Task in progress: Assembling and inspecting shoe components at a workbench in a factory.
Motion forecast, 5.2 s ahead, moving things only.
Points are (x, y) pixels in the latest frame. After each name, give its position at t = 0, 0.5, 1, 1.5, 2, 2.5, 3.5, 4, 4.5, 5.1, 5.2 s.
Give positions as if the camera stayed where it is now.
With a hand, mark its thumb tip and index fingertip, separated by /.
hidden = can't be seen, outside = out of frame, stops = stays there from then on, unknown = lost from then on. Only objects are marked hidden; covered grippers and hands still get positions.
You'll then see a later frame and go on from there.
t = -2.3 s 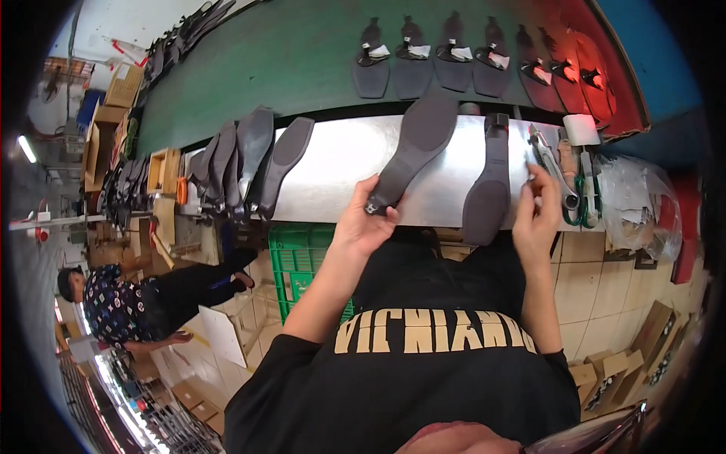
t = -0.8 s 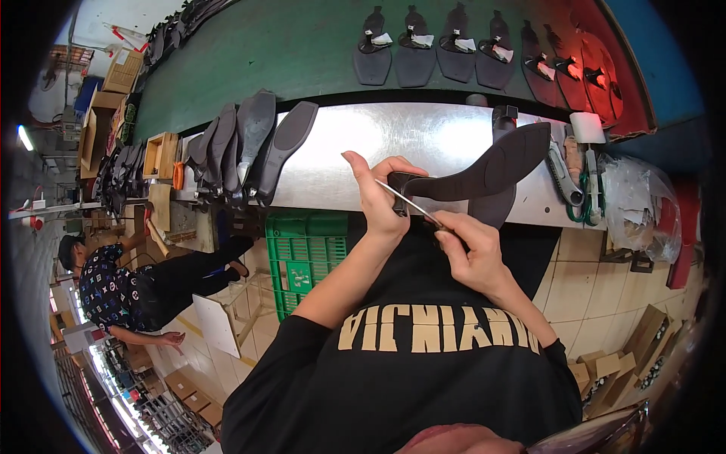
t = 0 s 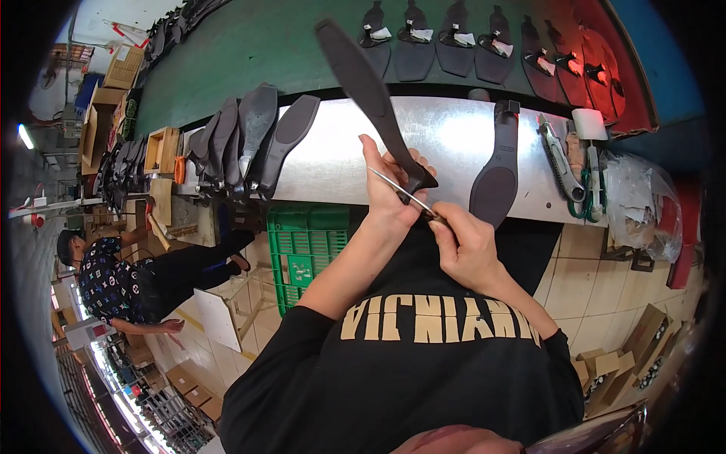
black heeled shoe sole: (374, 102) (225, 100) hidden hidden hidden hidden hidden hidden hidden hidden hidden
black heeled shoe sole: (375, 43) (375, 43) (375, 43) (366, 48) (443, 92) (468, 195) (468, 211) (477, 222) (470, 215) (467, 223) (467, 223)
thin metal file with wooden handle: (417, 204) (493, 171) (517, 157) (532, 146) (538, 154) (544, 165) stops
left hand: (361, 135)/(397, 167) (225, 129)/(231, 129) (178, 145)/(192, 154) (368, 42)/(353, 34) (422, 88)/(414, 68) (421, 186)/(428, 159) (428, 201)/(434, 173) (424, 216)/(441, 193) (428, 204)/(446, 179) (431, 209)/(446, 182) (431, 209)/(446, 181)
right hand: (436, 224)/(437, 212) (498, 194)/(493, 190) (524, 177)/(521, 171) (540, 167)/(543, 145) (534, 182)/(531, 157) (469, 227)/(491, 204) (471, 230)/(476, 194) (466, 234)/(468, 198) (461, 227)/(462, 210) (452, 239)/(460, 221) (452, 238)/(460, 222)

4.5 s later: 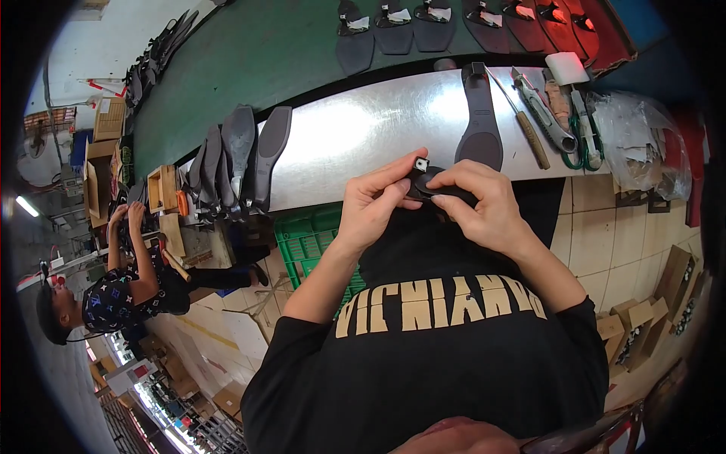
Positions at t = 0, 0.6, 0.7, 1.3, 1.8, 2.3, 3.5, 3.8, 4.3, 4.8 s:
black heeled shoe sole: (445, 187) (445, 196) (445, 197) (438, 198) (435, 206) (434, 207) (424, 106) (431, 108) (436, 121) (448, 137)
thin metal file with wooden handle: (520, 118) (520, 118) (520, 118) (520, 118) (520, 118) (520, 118) (413, 187) (425, 184) (433, 167) (423, 193)
left hand: (405, 184)/(418, 156) (409, 189)/(418, 159) (410, 189)/(419, 158) (399, 163)/(419, 165) (409, 172)/(420, 182) (405, 196)/(410, 191) (373, 145)/(395, 148) (381, 143)/(402, 150) (390, 148)/(403, 153) (352, 146)/(398, 158)
right hand: (442, 202)/(438, 184) (436, 215)/(439, 196) (437, 214)/(440, 197) (438, 204)/(439, 190) (435, 199)/(446, 193) (439, 199)/(442, 198) (421, 202)/(416, 155) (429, 196)/(423, 158) (439, 183)/(425, 162) (425, 197)/(411, 172)

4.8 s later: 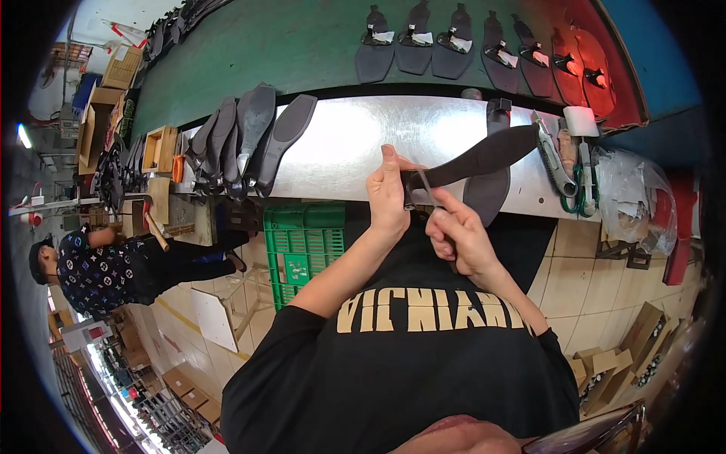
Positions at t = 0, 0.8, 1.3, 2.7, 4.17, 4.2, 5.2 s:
black heeled shoe sole: (471, 161) (336, 112) (370, 77) hidden hidden hidden hidden
black heeled shoe sole: (374, 49) (374, 49) hidden (364, 51) (448, 195) (448, 195) (457, 207)
thin metal file with wooden handle: (436, 208) (435, 197) (392, 218) (527, 152) stops
left hand: (379, 149)/(417, 170) (377, 139)/(392, 163) (336, 120)/(364, 129) (367, 56)/(361, 48) (405, 184)/(410, 157) (405, 184)/(410, 157) (401, 200)/(416, 172)
right hand: (436, 212)/(425, 187) (446, 207)/(445, 200) (412, 224)/(412, 225) (519, 168)/(527, 147) (454, 219)/(457, 178) (454, 219)/(456, 179) (453, 220)/(447, 182)

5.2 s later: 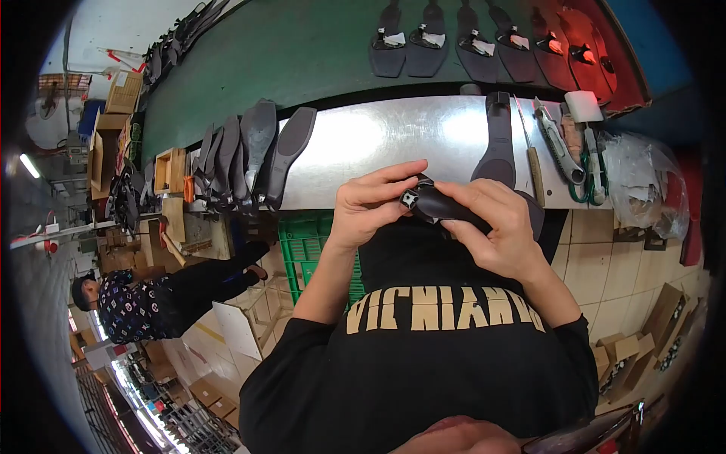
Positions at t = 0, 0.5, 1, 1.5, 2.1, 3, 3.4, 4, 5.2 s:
black heeled shoe sole: (463, 207) (460, 196) (469, 202) (456, 206) (453, 210) (401, 134) (433, 123) (462, 129) (355, 114)
thin metal file with wooden handle: (530, 151) (530, 151) (530, 151) (530, 151) (530, 151) (530, 151) (491, 196) (453, 191) (437, 200)
left hand: (403, 207)/(414, 179) (412, 200)/(428, 170) (412, 199)/(425, 168) (413, 196)/(426, 165) (414, 193)/(427, 184) (355, 168)/(366, 157) (389, 158)/(406, 158) (406, 151)/(422, 165) (364, 141)/(398, 168)
right hand: (454, 224)/(445, 187) (453, 211)/(449, 184) (449, 214)/(441, 200) (440, 223)/(444, 209) (450, 209)/(453, 192) (526, 148)/(533, 125) (484, 194)/(478, 161) (458, 204)/(444, 180) (453, 208)/(450, 201)

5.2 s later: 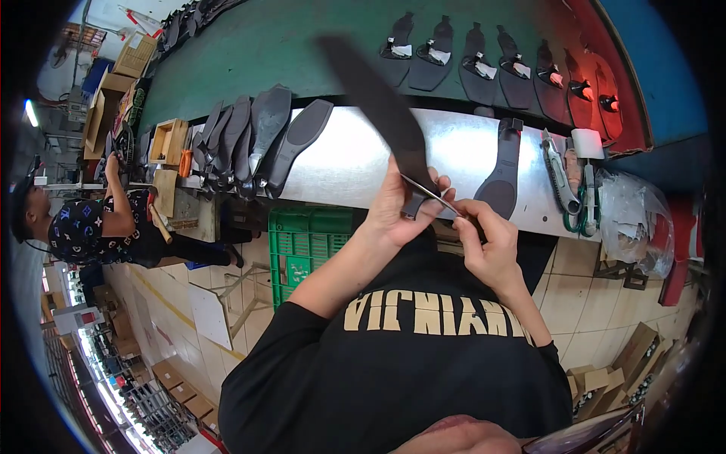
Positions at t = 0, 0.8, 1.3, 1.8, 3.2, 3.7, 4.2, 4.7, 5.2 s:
black heeled shoe sole: (383, 113) (353, 84) hidden hidden hidden hidden hidden hidden hidden
black heeled shoe sole: (396, 52) (396, 52) (396, 52) (382, 58) (387, 51) (385, 54) (382, 44) (492, 199) (470, 207)
thin metal file with wooden handle: (451, 209) (501, 197) (530, 172) (533, 171) (541, 179) stops
left hand: (387, 142)/(416, 172) (319, 111)/(342, 114) (182, 148)/(183, 152) (382, 39)/(372, 31) (410, 34)/(399, 28) (380, 49)/(367, 39) (376, 40)/(368, 28) (447, 192)/(450, 174) (434, 193)/(439, 169)
right hand: (461, 219)/(459, 212) (499, 196)/(494, 194) (530, 181)/(527, 178) (537, 188)/(545, 165) (533, 208)/(536, 189) (536, 205)/(538, 188) (532, 217)/(538, 197) (514, 200)/(518, 167) (478, 237)/(492, 211)

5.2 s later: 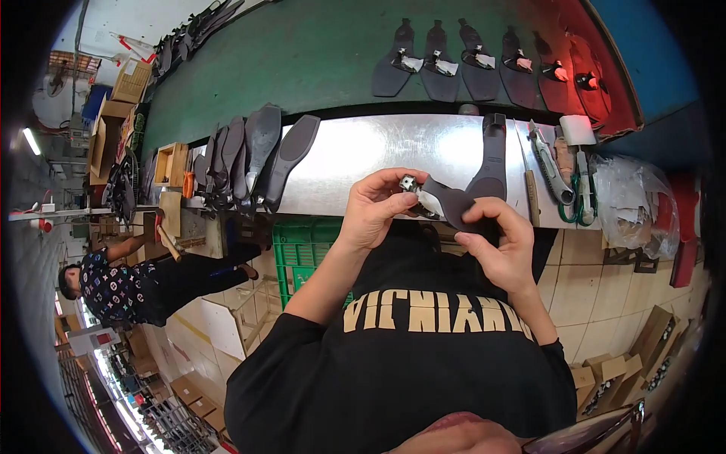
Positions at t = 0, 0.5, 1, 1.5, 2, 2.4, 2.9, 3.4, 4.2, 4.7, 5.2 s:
black heeled shoe sole: (456, 207) (451, 215) (452, 216) (457, 223) (458, 224) (459, 222) (453, 225) (453, 224) (455, 230) (447, 197) (452, 148)
thin metal file with wooden handle: (529, 174) (529, 174) (529, 174) (529, 174) (529, 174) (529, 174) (529, 174) (529, 174) (529, 174) (529, 174) (488, 216)
left hand: (412, 198)/(416, 173) (415, 210)/(420, 182) (415, 213)/(419, 184) (410, 221)/(422, 197) (415, 223)/(434, 197) (417, 217)/(432, 189) (417, 215)/(433, 189) (414, 201)/(428, 178) (426, 217)/(427, 219) (381, 189)/(393, 188) (392, 174)/(408, 177)
right hand: (459, 237)/(470, 209) (459, 238)/(462, 201) (459, 240)/(460, 202) (457, 238)/(454, 204) (456, 236)/(455, 202) (449, 234)/(449, 220) (439, 244)/(445, 225) (446, 234)/(450, 224) (444, 227)/(449, 221) (520, 174)/(527, 157) (481, 213)/(476, 182)

